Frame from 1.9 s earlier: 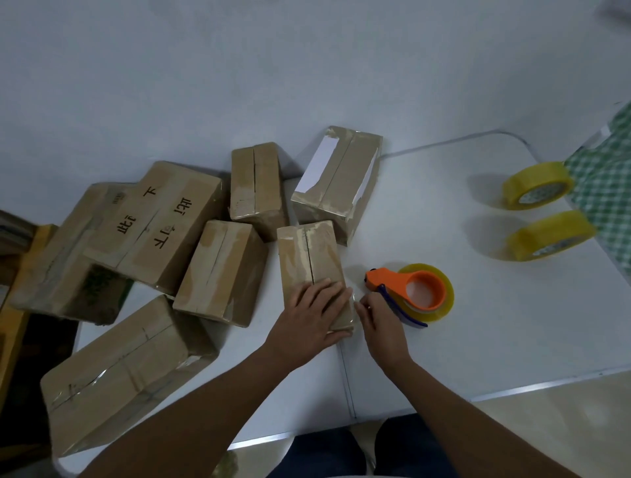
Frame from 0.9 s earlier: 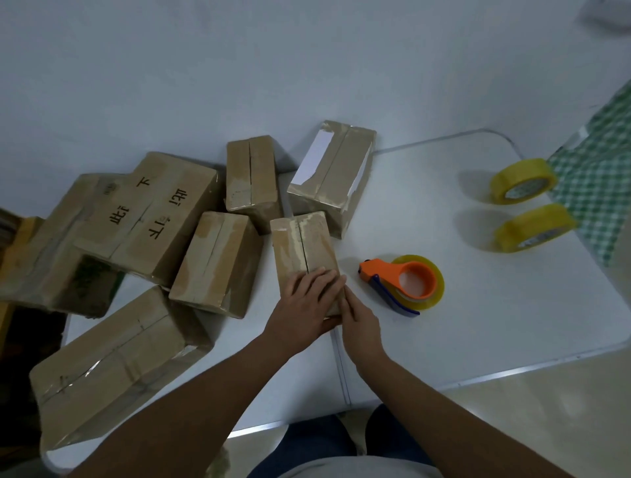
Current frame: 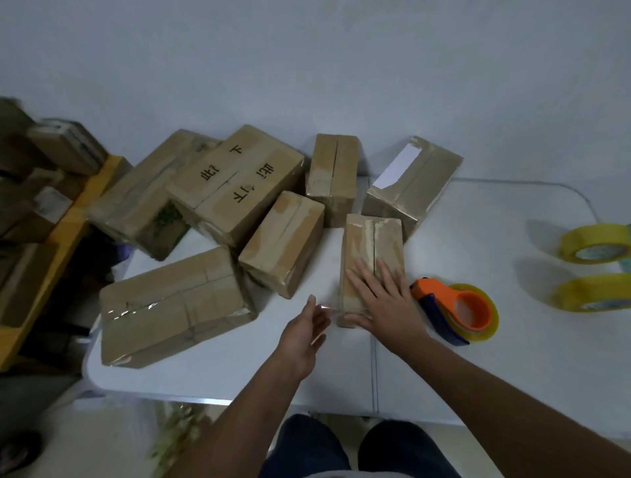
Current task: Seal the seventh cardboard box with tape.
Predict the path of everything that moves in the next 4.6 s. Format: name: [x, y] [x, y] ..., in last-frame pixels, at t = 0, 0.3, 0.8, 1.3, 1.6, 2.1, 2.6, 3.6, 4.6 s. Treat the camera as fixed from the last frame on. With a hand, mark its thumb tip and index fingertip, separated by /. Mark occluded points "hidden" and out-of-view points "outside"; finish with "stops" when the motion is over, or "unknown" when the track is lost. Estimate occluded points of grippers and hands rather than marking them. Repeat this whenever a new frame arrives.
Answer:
small brown cardboard box: [373, 268] [379, 274] [378, 273] [379, 273] [380, 273] [380, 274] [359, 286] [364, 270] [367, 258]
orange and blue tape dispenser: [456, 309] [456, 309] [456, 309] [456, 309] [456, 309] [456, 309] [456, 309] [456, 309] [440, 282]
left hand: [317, 299]/[332, 309] [329, 297]/[334, 302] [335, 297]/[336, 305] [325, 300]/[338, 297] [338, 320]/[345, 290] [351, 320]/[347, 285] [388, 317]/[366, 259] [373, 320]/[374, 281] [374, 286]/[371, 260]
right hand: [346, 315]/[353, 274] [347, 317]/[360, 277] [347, 314]/[358, 276] [348, 315]/[359, 275] [346, 317]/[360, 277] [349, 332]/[356, 275] [410, 284]/[408, 274] [390, 306]/[385, 299] [465, 283]/[457, 279]

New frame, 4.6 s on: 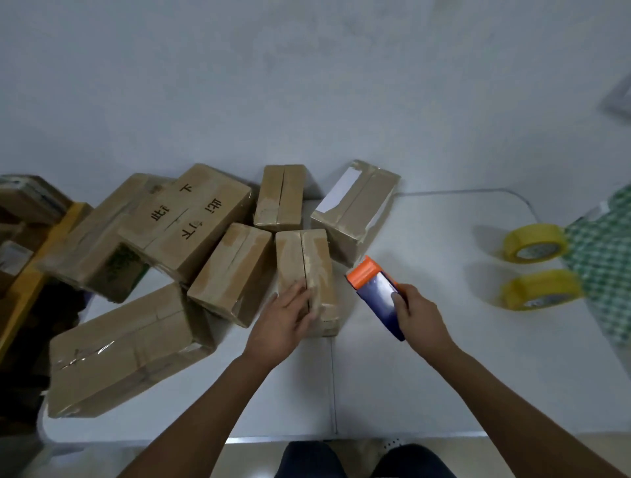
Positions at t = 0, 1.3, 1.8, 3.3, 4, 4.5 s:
orange and blue tape dispenser: [380, 297] [348, 326] [381, 326] [386, 310] [380, 309] [378, 323]
left hand: [313, 308]/[311, 283] [301, 302]/[309, 309] [239, 306]/[248, 311] [281, 313]/[264, 315] [300, 334]/[311, 307] [330, 301]/[334, 280]
right hand: [397, 297]/[393, 293] [336, 297]/[351, 299] [359, 301]/[375, 302] [364, 293]/[390, 294] [358, 292]/[386, 293] [359, 303]/[385, 310]

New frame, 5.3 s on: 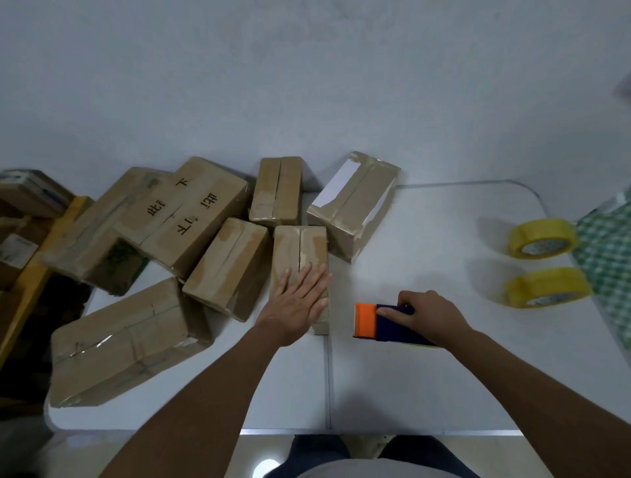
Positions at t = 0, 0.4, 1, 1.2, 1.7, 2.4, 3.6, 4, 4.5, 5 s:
orange and blue tape dispenser: [394, 324] [392, 323] [394, 310] [413, 300] [398, 300] stops
left hand: [322, 299]/[326, 270] [322, 299]/[325, 272] [324, 299]/[326, 272] [325, 298]/[329, 272] [322, 299]/[330, 276] [313, 298]/[322, 281] [333, 330]/[326, 289] [331, 328]/[324, 291] [330, 328]/[323, 289] [322, 333]/[322, 288]
right hand: [381, 308]/[400, 311] [386, 314]/[396, 309] [383, 296]/[401, 301] [403, 293]/[421, 292] [342, 328]/[334, 313] [346, 329]/[345, 328] [349, 317]/[349, 331] [337, 308]/[337, 320] [333, 306]/[338, 300] [322, 331]/[332, 314]

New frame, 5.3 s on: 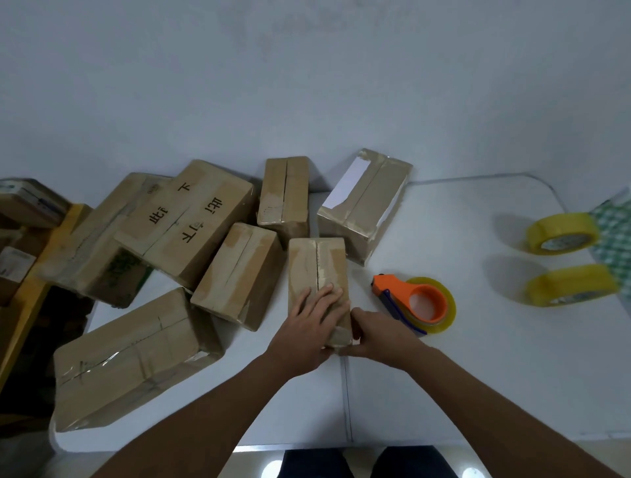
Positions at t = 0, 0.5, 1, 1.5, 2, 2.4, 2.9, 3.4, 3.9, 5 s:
small brown cardboard box: [319, 290] [316, 298] [317, 300] [317, 300] [322, 297] [324, 297] [323, 296] [306, 313] [305, 285] [332, 257]
orange and blue tape dispenser: [416, 303] [416, 303] [416, 303] [416, 303] [416, 303] [416, 303] [416, 303] [416, 303] [416, 303] [434, 292]
left hand: [337, 351]/[344, 301] [276, 304]/[286, 289] [267, 339]/[274, 340] [274, 334]/[278, 338] [292, 328]/[286, 320] [286, 355]/[292, 321] [296, 344]/[291, 289] [283, 343]/[284, 294] [307, 315]/[328, 270] [347, 280]/[364, 257]
right hand: [336, 349]/[347, 324] [306, 341]/[310, 306] [289, 347]/[307, 303] [287, 346]/[307, 302] [291, 345]/[308, 300] [291, 344]/[310, 300] [306, 368]/[309, 301] [298, 323]/[308, 287] [363, 300]/[371, 285] [431, 278]/[439, 271]

